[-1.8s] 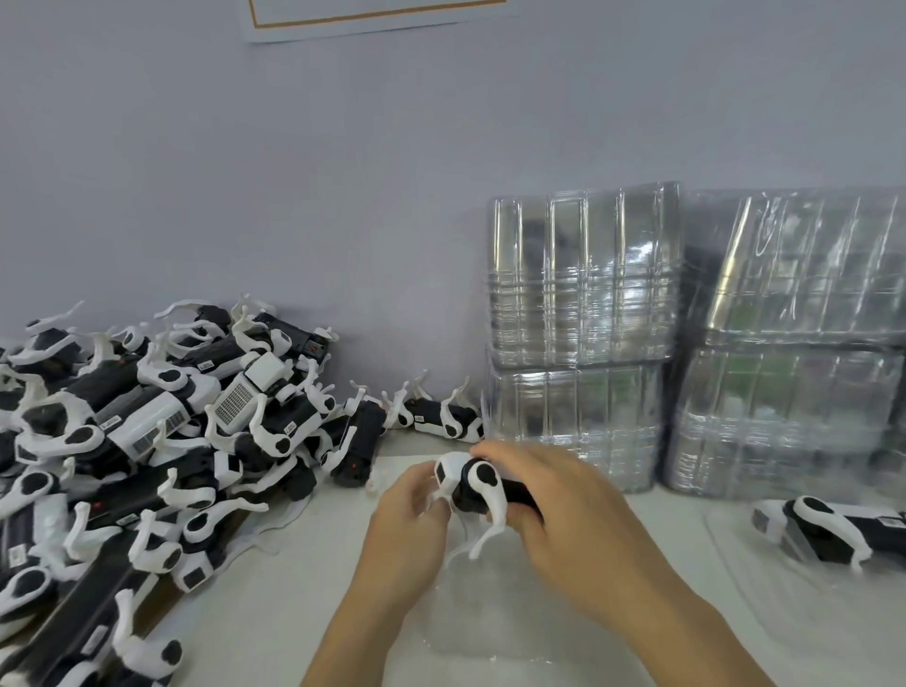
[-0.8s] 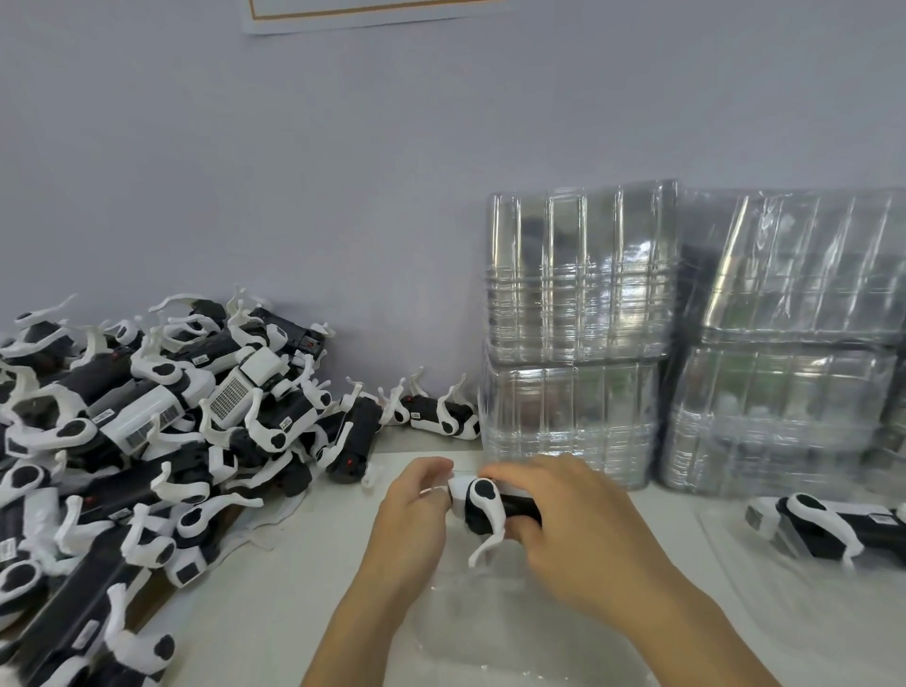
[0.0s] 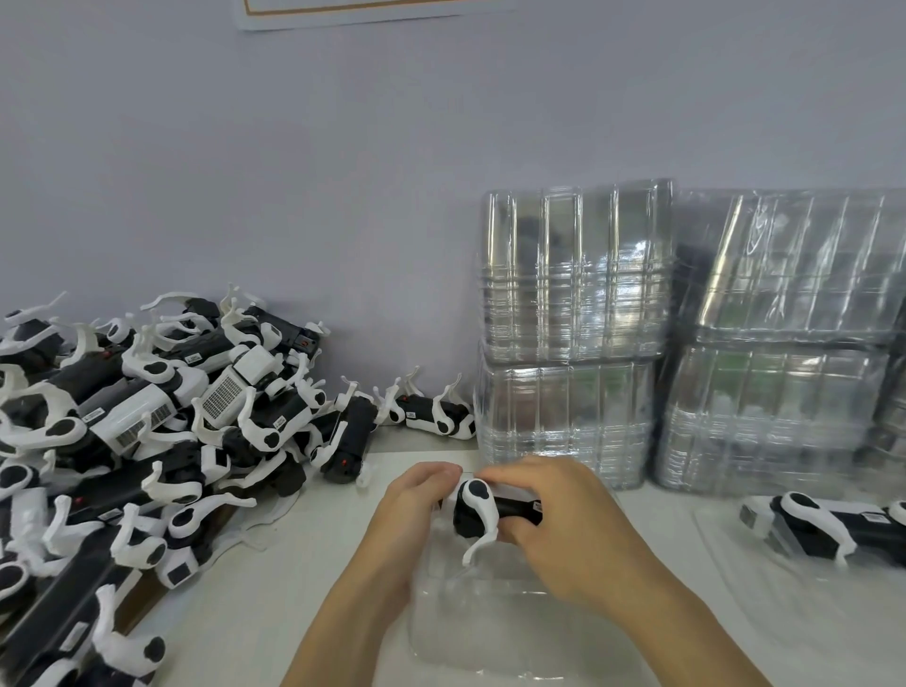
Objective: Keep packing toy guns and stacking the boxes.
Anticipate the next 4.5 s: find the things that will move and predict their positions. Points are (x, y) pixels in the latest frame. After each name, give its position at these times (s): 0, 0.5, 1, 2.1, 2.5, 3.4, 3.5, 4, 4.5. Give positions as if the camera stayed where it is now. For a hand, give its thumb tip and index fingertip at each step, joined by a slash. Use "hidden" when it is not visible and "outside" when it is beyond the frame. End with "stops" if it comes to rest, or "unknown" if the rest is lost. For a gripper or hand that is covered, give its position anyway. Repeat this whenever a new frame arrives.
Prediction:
black and white toy robot dog: (511, 511) (510, 514) (512, 511) (513, 518) (512, 520) (507, 541) stops
left hand: (462, 473)/(471, 475) (453, 471)/(466, 470) (457, 476)/(468, 484) (459, 480)/(464, 485) (457, 481)/(465, 487) (440, 483)/(476, 490) (450, 484)/(476, 486) (456, 533)/(473, 487) (451, 527)/(479, 490)
right hand: (489, 518)/(465, 495) (489, 518)/(463, 493) (487, 519)/(465, 481) (492, 527)/(466, 484) (491, 527)/(467, 496) (488, 546)/(462, 526) (492, 544)/(460, 526) (494, 549)/(470, 540) (474, 550)/(461, 507)

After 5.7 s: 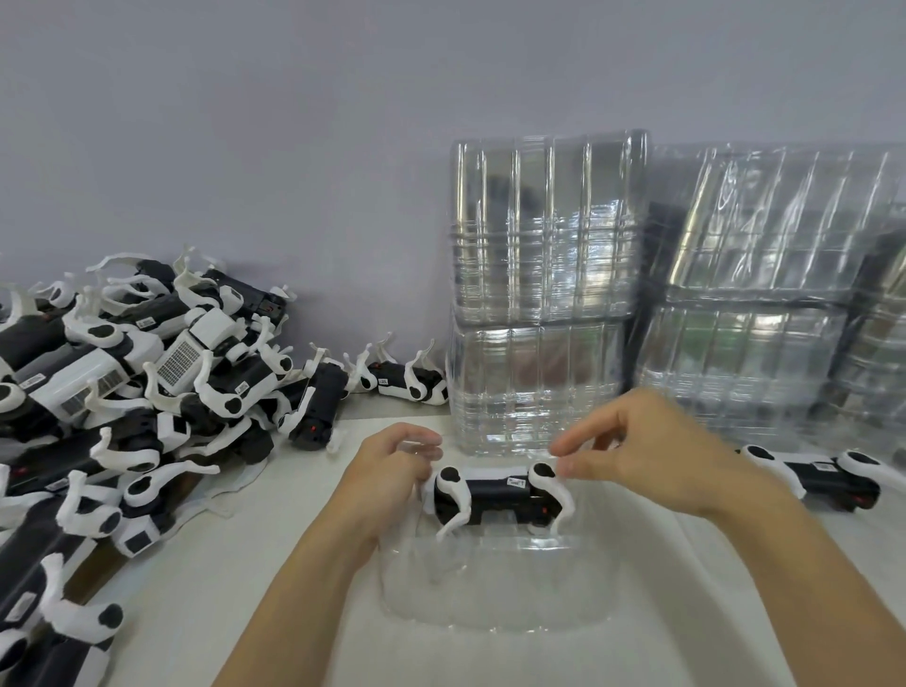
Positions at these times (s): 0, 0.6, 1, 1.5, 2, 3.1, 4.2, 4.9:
left hand: (418, 475)/(442, 446) (414, 477)/(441, 446) (417, 475)/(442, 445) (418, 471)/(442, 445) (417, 474)/(443, 446) (509, 471)/(506, 483) (487, 458)/(491, 447) (527, 482)/(508, 419)
right hand: (543, 469)/(546, 454) (538, 478)/(542, 464) (447, 485)/(449, 444) (436, 524)/(435, 463) (535, 475)/(529, 465) (532, 453)/(526, 422) (494, 464)/(488, 444) (539, 416)/(518, 431)

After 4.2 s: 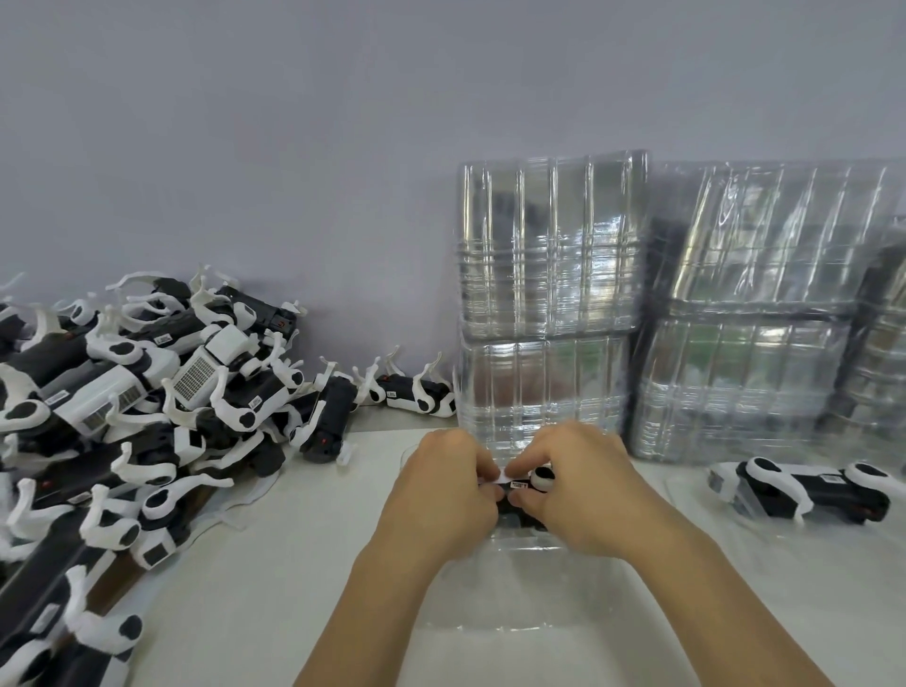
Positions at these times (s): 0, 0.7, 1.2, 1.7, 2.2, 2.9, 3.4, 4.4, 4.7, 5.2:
black and white toy robot dog: (517, 503) (514, 497) (514, 502) (502, 451) (418, 369) (431, 384) (441, 393) (484, 415) (492, 411) (539, 443)
clear plastic tray: (515, 550) (511, 545) (513, 546) (504, 487) (393, 378) (406, 394) (416, 402) (461, 428) (469, 428) (537, 473)
left hand: (495, 471)/(498, 460) (534, 495)/(515, 432) (544, 587)/(533, 472) (531, 515)/(524, 430) (357, 365)/(413, 375) (353, 372)/(419, 378) (372, 385)/(428, 385) (427, 405)/(471, 402) (457, 393)/(479, 393) (580, 517)/(549, 418)
right hand: (502, 477)/(496, 457) (546, 428)/(526, 444) (542, 431)/(521, 443) (643, 362)/(619, 355) (463, 427)/(455, 392) (461, 448)/(460, 426) (469, 457)/(471, 443) (506, 381)/(506, 364) (519, 381)/(522, 364) (624, 342)/(595, 372)

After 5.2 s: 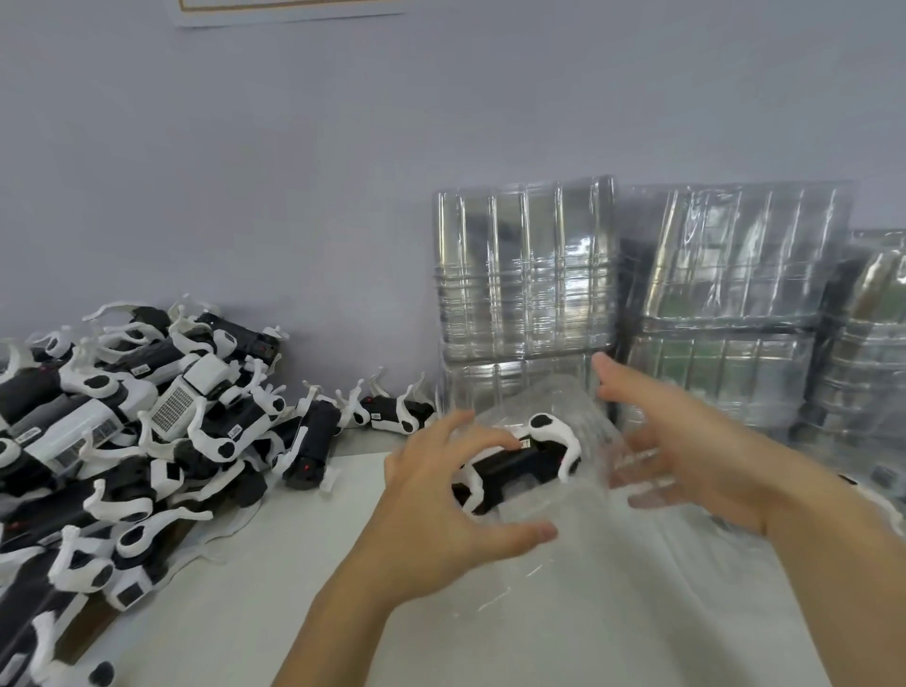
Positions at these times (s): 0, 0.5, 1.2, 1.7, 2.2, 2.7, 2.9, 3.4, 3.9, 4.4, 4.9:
black and white toy robot dog: (517, 466) (555, 442) (683, 411) (806, 430) (800, 445) (805, 444) (798, 444) (790, 442) (789, 431) stops
clear plastic tray: (517, 496) (555, 474) (682, 453) (801, 469) (796, 485) (801, 485) (793, 484) (786, 484) (771, 469) stops
left hand: (557, 540)/(526, 440) (529, 417)/(483, 354) (614, 402)/(616, 392) (727, 377)/(716, 378) (726, 412)/(696, 420) (718, 406)/(707, 426) (713, 409)/(706, 427) (732, 396)/(692, 386) outside outside outside
right hand: (593, 365)/(571, 392) (576, 415)/(583, 408) (802, 319)/(799, 312) outside (884, 383)/(871, 358) (900, 379)/(879, 346) (889, 392)/(868, 359) outside outside outside outside

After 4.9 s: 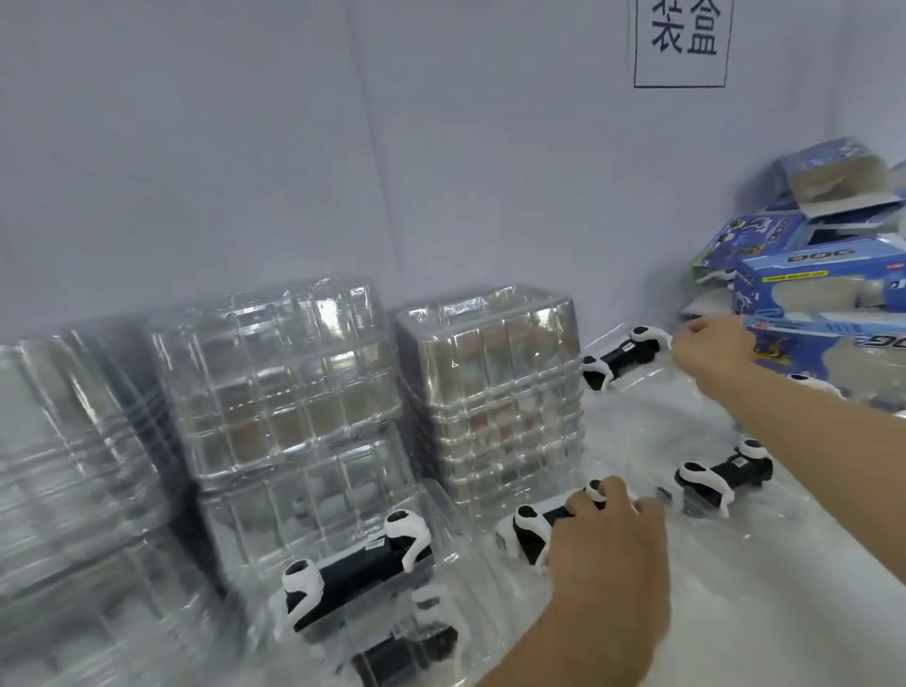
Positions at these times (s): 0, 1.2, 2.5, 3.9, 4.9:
black and white toy robot dog: (357, 572) (357, 572) (357, 572) (380, 598) (467, 526)
clear plastic tray: (371, 603) (371, 603) (371, 603) (387, 615) (486, 563)
toy robot dog in clear tray: (399, 657) (399, 657) (399, 657) (399, 657) (511, 614)
toy robot dog in clear tray: (623, 357) hidden (615, 398) stops
toy robot dog in clear tray: (561, 520) (626, 454) (788, 371) (824, 379) (824, 379)
toy robot dog in clear tray: (722, 476) (722, 476) (653, 464) (714, 467) (699, 490)
left hand: (634, 567)/(629, 499) (626, 514)/(677, 433) (654, 541)/(653, 483) (492, 476)/(450, 485) (391, 555)/(427, 599)
right hand: (689, 334)/(682, 340) (755, 401)/(727, 409) (829, 326)/(830, 305) (647, 515)/(615, 480) (549, 472)/(536, 451)

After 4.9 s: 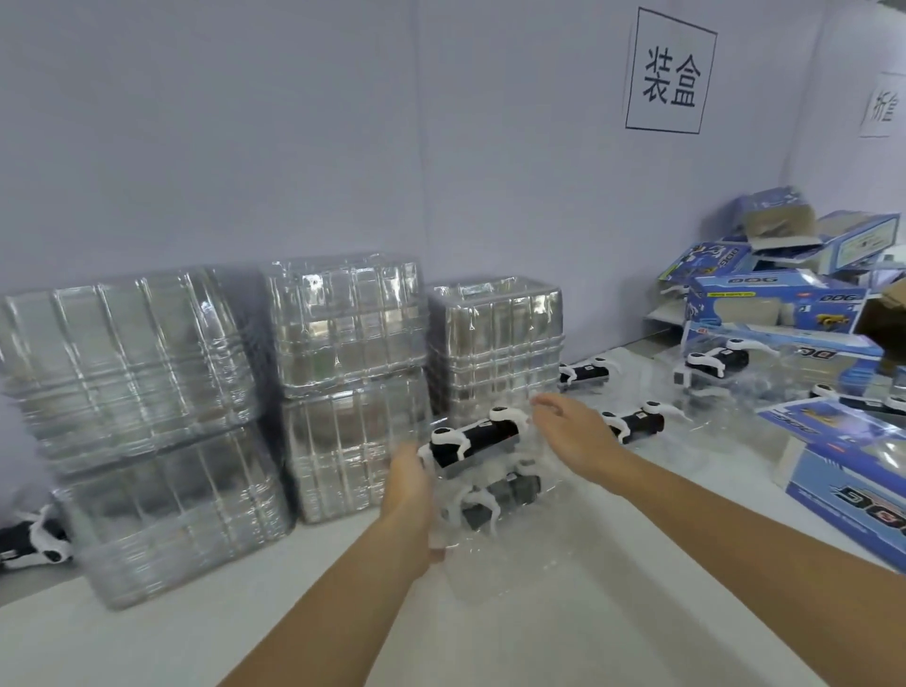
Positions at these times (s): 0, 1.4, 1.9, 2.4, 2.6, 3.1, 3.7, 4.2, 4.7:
clear plastic tray: hidden (88, 329) (106, 320) (96, 315) (86, 293) outside outside outside outside
left hand: (424, 448)/(449, 475) (61, 339)/(30, 270) (89, 287)/(80, 297) (75, 284)/(77, 294) (61, 249)/(66, 266) outside outside outside outside
right hand: (534, 407)/(525, 396) (101, 399)/(85, 345) (148, 431)/(114, 371) (145, 418)/(109, 372) (144, 417)/(107, 370) (165, 393)/(138, 342) (160, 518)/(127, 502) (60, 593)/(75, 564) (125, 635)/(126, 587)

